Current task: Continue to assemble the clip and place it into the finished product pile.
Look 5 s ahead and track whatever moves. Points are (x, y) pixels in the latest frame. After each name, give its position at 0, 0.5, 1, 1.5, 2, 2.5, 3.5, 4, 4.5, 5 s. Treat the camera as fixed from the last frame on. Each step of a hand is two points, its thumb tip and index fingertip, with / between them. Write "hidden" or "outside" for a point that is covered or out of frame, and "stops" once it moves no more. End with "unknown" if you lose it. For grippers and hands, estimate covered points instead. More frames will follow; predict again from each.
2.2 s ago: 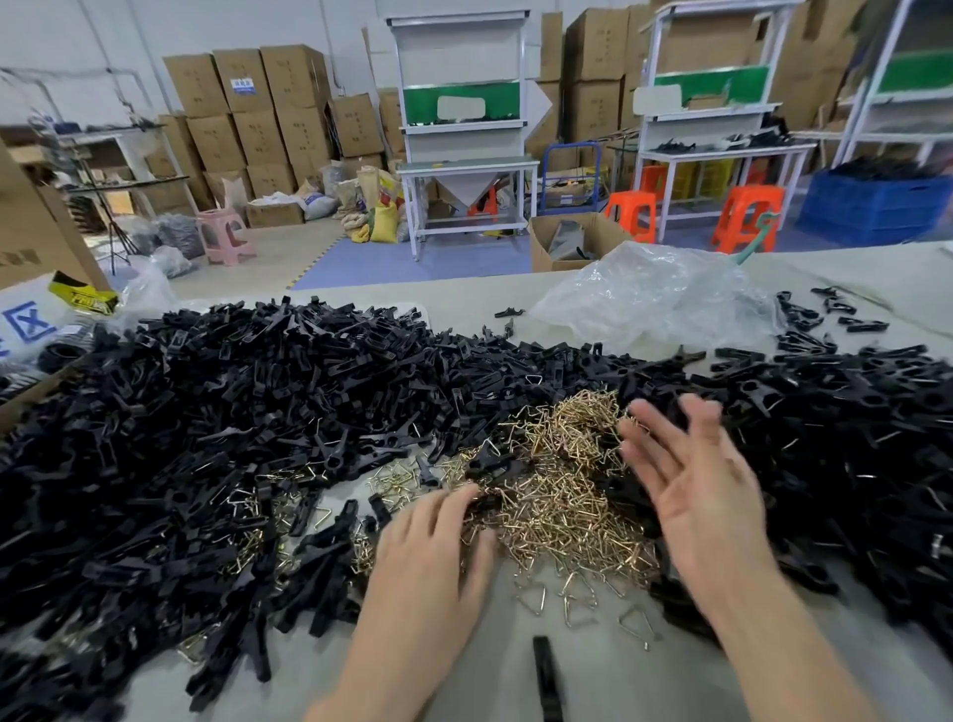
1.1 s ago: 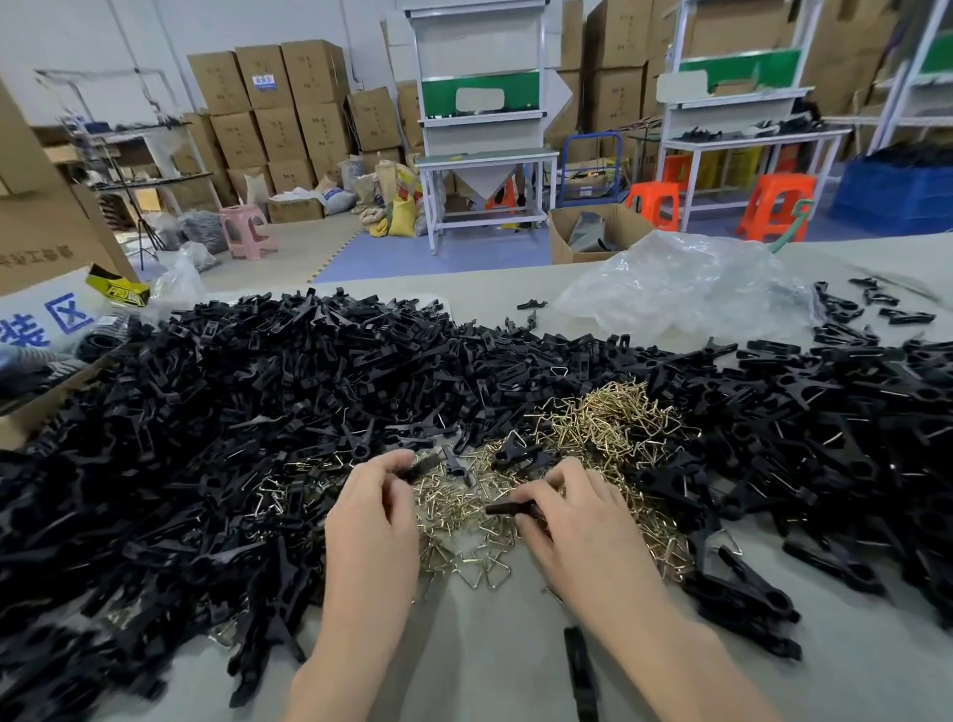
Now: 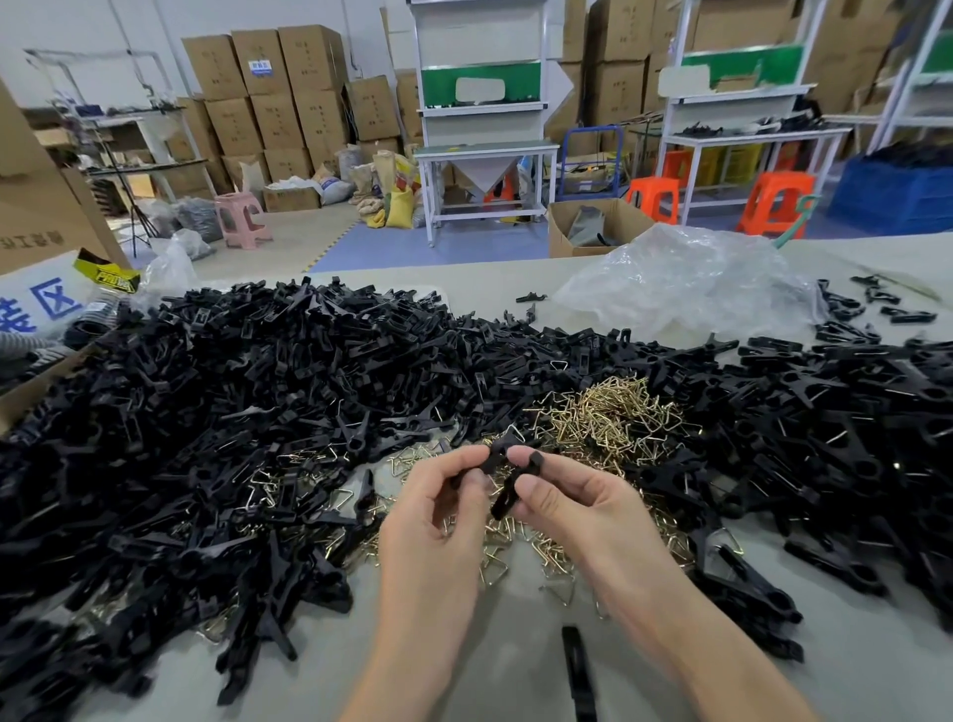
black plastic clip half: (515, 485) (525, 492) (526, 492) (529, 493) (529, 492) (531, 494) (560, 465) (539, 479) (538, 490) (537, 496)
black plastic clip half: (488, 463) (508, 475) (509, 475) (512, 478) (514, 476) (516, 479) (553, 449) (528, 461) (522, 475) (522, 479)
brass wire spring: hidden hidden hidden hidden hidden hidden hidden (479, 472) (509, 496) (518, 502)
left hand: (478, 477)/(491, 454) (499, 489)/(513, 467) (498, 490)/(512, 468) (500, 489)/(515, 468) (504, 490)/(521, 470) (504, 487)/(517, 462) (481, 508)/(485, 502) (478, 481)/(473, 447) (511, 498)/(502, 452) (515, 501)/(509, 448)
right hand: (514, 479)/(506, 443) (533, 475)/(516, 451) (531, 476)/(516, 449) (528, 471)/(515, 448) (531, 476)/(511, 450) (529, 468)/(514, 439) (573, 455)/(570, 434) (545, 468)/(539, 443) (544, 469)/(529, 443) (537, 464)/(521, 449)

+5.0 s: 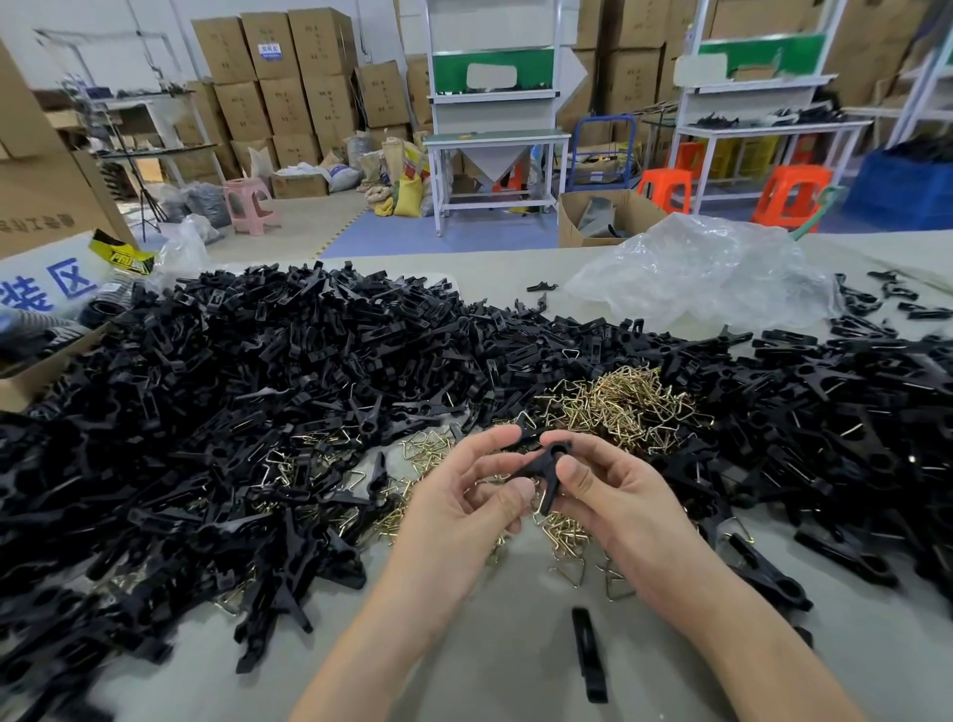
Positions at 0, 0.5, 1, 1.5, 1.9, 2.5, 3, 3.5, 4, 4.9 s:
black plastic clip half: (551, 479) (541, 477) (536, 473) (552, 510) (546, 507) (895, 265) hidden hidden hidden hidden
black plastic clip half: (536, 463) (533, 462) (526, 469) (542, 499) (536, 494) (882, 259) hidden hidden hidden hidden
brass wire spring: (532, 485) (526, 474) (534, 453) hidden hidden hidden hidden hidden hidden hidden
black plastic clip half: hidden hidden hidden hidden hidden hidden hidden hidden (426, 442) (460, 452)
left hand: (528, 484)/(524, 433) (523, 468)/(516, 433) (561, 474)/(551, 427) (599, 515)/(572, 470) (576, 502)/(561, 464) (471, 457)/(502, 489) (394, 454)/(377, 465) (406, 466)/(408, 451) (411, 458)/(428, 436) (476, 445)/(482, 432)
right hand: (553, 447)/(535, 434) (551, 469)/(531, 447) (544, 454)/(499, 462) (532, 476)/(538, 513) (535, 469)/(519, 495) (878, 275)/(763, 292) (568, 451)/(551, 423) (567, 462)/(544, 435) (566, 465)/(540, 438) (524, 477)/(512, 448)

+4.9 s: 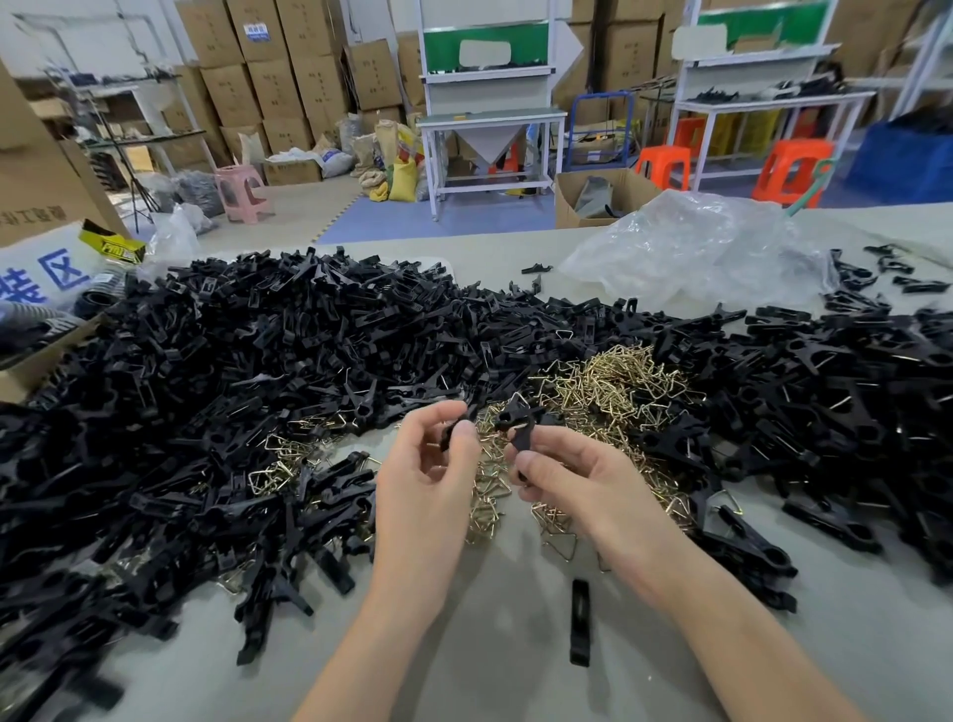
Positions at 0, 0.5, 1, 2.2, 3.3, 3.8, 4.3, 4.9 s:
black plastic clip half: (453, 432) (481, 452) (494, 432) (535, 423) (572, 397) (527, 424) (515, 433) (514, 433)
black plastic clip half: (523, 439) (523, 431) (520, 430) (550, 442) (577, 413) (528, 441) (515, 450) (513, 451)
left hand: (468, 425)/(473, 412) (480, 426)/(507, 423) (493, 440)/(529, 416) (500, 446)/(513, 422) (504, 457)/(509, 457) (474, 438)/(488, 424) (462, 436)/(477, 427) (481, 435)/(494, 441)
right hand: (515, 455)/(504, 427) (517, 453)/(510, 410) (517, 457)/(517, 397) (558, 428)/(547, 405) (589, 407)/(589, 385) (534, 449)/(542, 420) (521, 453)/(536, 432) (520, 455)/(534, 434)

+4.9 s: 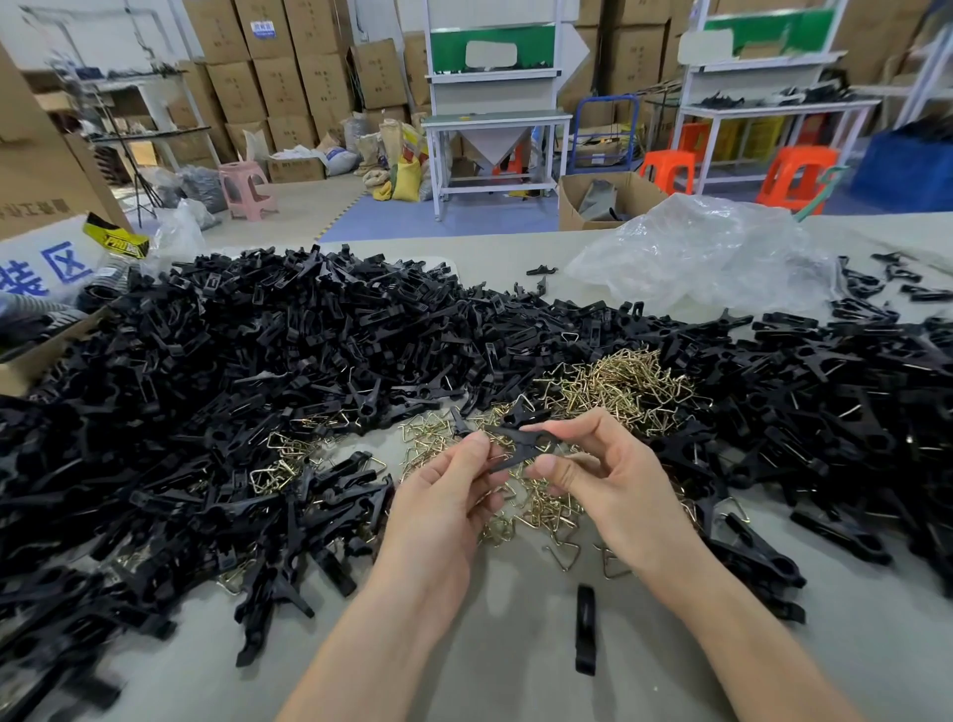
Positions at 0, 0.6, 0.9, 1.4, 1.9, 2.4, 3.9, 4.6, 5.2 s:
black plastic clip half: (521, 436) (513, 442) (518, 437) (523, 432) (524, 441) (516, 457) (666, 318) hidden hidden
black plastic clip half: (520, 454) (513, 460) (520, 457) (527, 452) (525, 459) (532, 472) (670, 329) hidden hidden
left hand: (487, 438)/(500, 443) (479, 437)/(493, 443) (487, 438)/(499, 444) (490, 442)/(502, 455) (514, 440)/(533, 451) (529, 463)/(559, 426) (493, 438)/(525, 438) (378, 502)/(351, 491) (375, 425)/(370, 422)
right hand: (527, 458)/(542, 437) (516, 468)/(536, 446) (525, 459)/(542, 436) (538, 453)/(542, 431) (531, 458)/(537, 439) (545, 475)/(535, 465) (696, 356)/(682, 338) (564, 443)/(543, 414) (556, 453)/(530, 424)

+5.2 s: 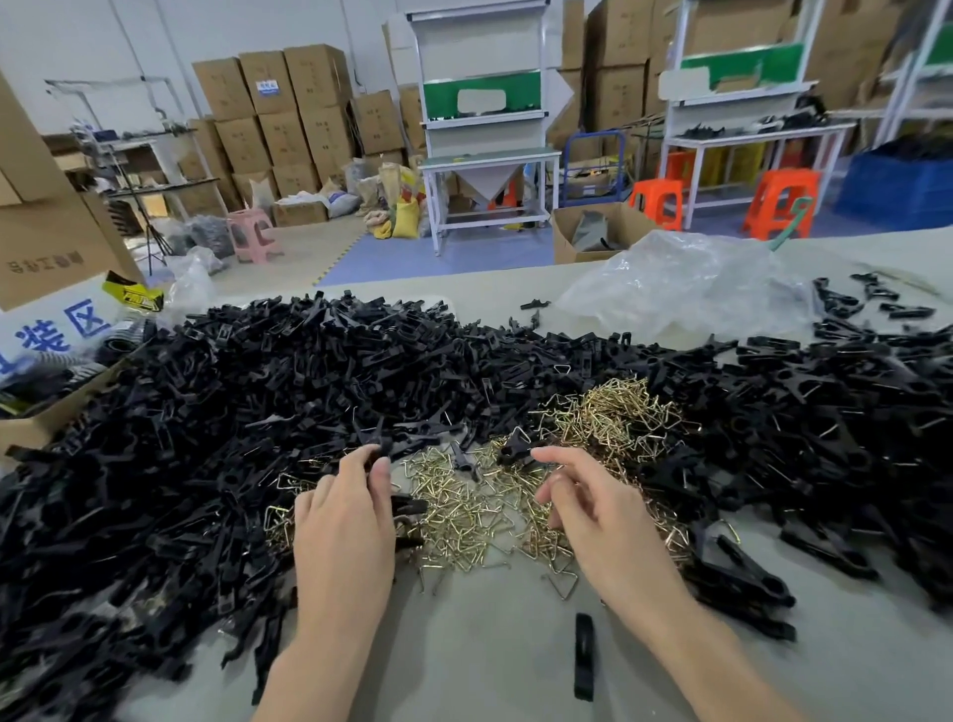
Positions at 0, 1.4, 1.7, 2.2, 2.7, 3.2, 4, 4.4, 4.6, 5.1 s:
black plastic clip half: (375, 454) (485, 483) (491, 482) (499, 487) (503, 488) (544, 446) (521, 465) (527, 456) (535, 451) (542, 448)
black plastic clip half: hidden (529, 487) (515, 497) (514, 502) (515, 502) (552, 462) (529, 481) (538, 470) (545, 465) (551, 461)
left hand: (379, 463)/(374, 460) (487, 491)/(497, 462) (482, 494)/(492, 458) (492, 494)/(500, 479) (495, 499)/(504, 487) (524, 533)/(507, 486) (487, 488)/(504, 470) (502, 494)/(512, 494) (500, 494)/(509, 497) (485, 500)/(489, 516)
right hand: (551, 482)/(524, 456) (530, 486)/(515, 439) (517, 499)/(503, 449) (514, 499)/(506, 444) (515, 501)/(504, 450) (556, 463)/(566, 436) (533, 477)/(530, 453) (541, 464)/(536, 441) (552, 460)/(543, 437) (557, 459)/(552, 434)

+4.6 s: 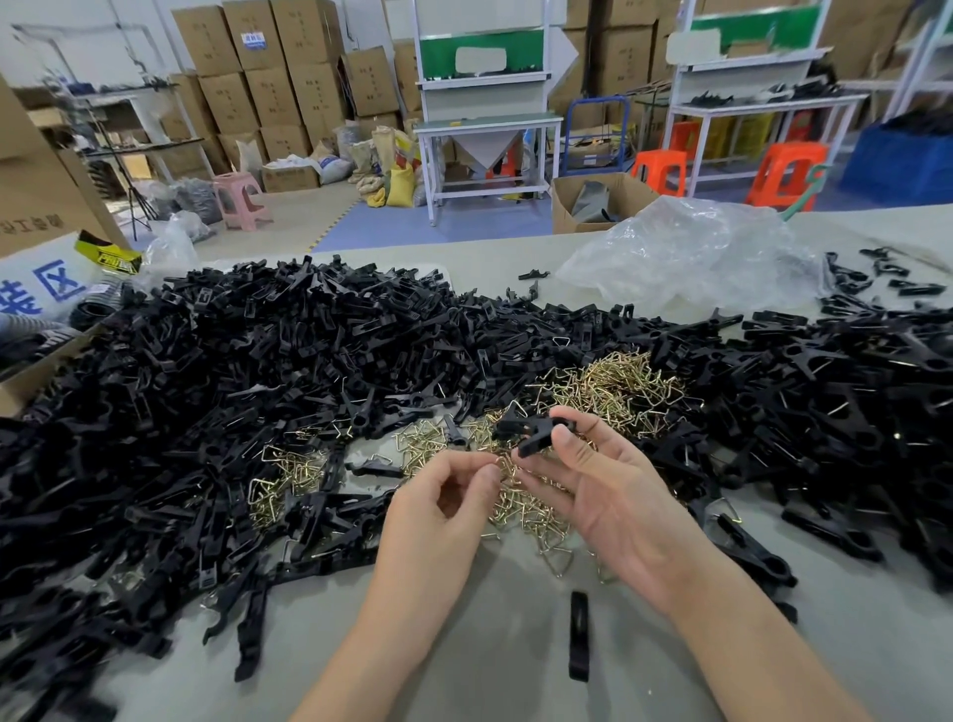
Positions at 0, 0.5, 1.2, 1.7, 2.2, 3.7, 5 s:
black plastic clip half: (532, 426) (540, 423) (529, 429) (519, 439) (513, 445) (513, 468) (621, 362)
black plastic clip half: (542, 441) (549, 437) (534, 447) (524, 457) (516, 463) (524, 479) (628, 370)
left hand: (494, 470)/(504, 474) (478, 476)/(482, 493) (484, 461)/(494, 479) (489, 463)/(493, 479) (486, 460)/(499, 460) (507, 469)/(529, 438) (450, 466)/(486, 472)
right hand: (550, 436)/(541, 411) (555, 434)/(551, 409) (543, 450)/(538, 417) (536, 463)/(528, 430) (526, 466)/(522, 436) (532, 459)/(502, 437) (643, 384)/(622, 370)

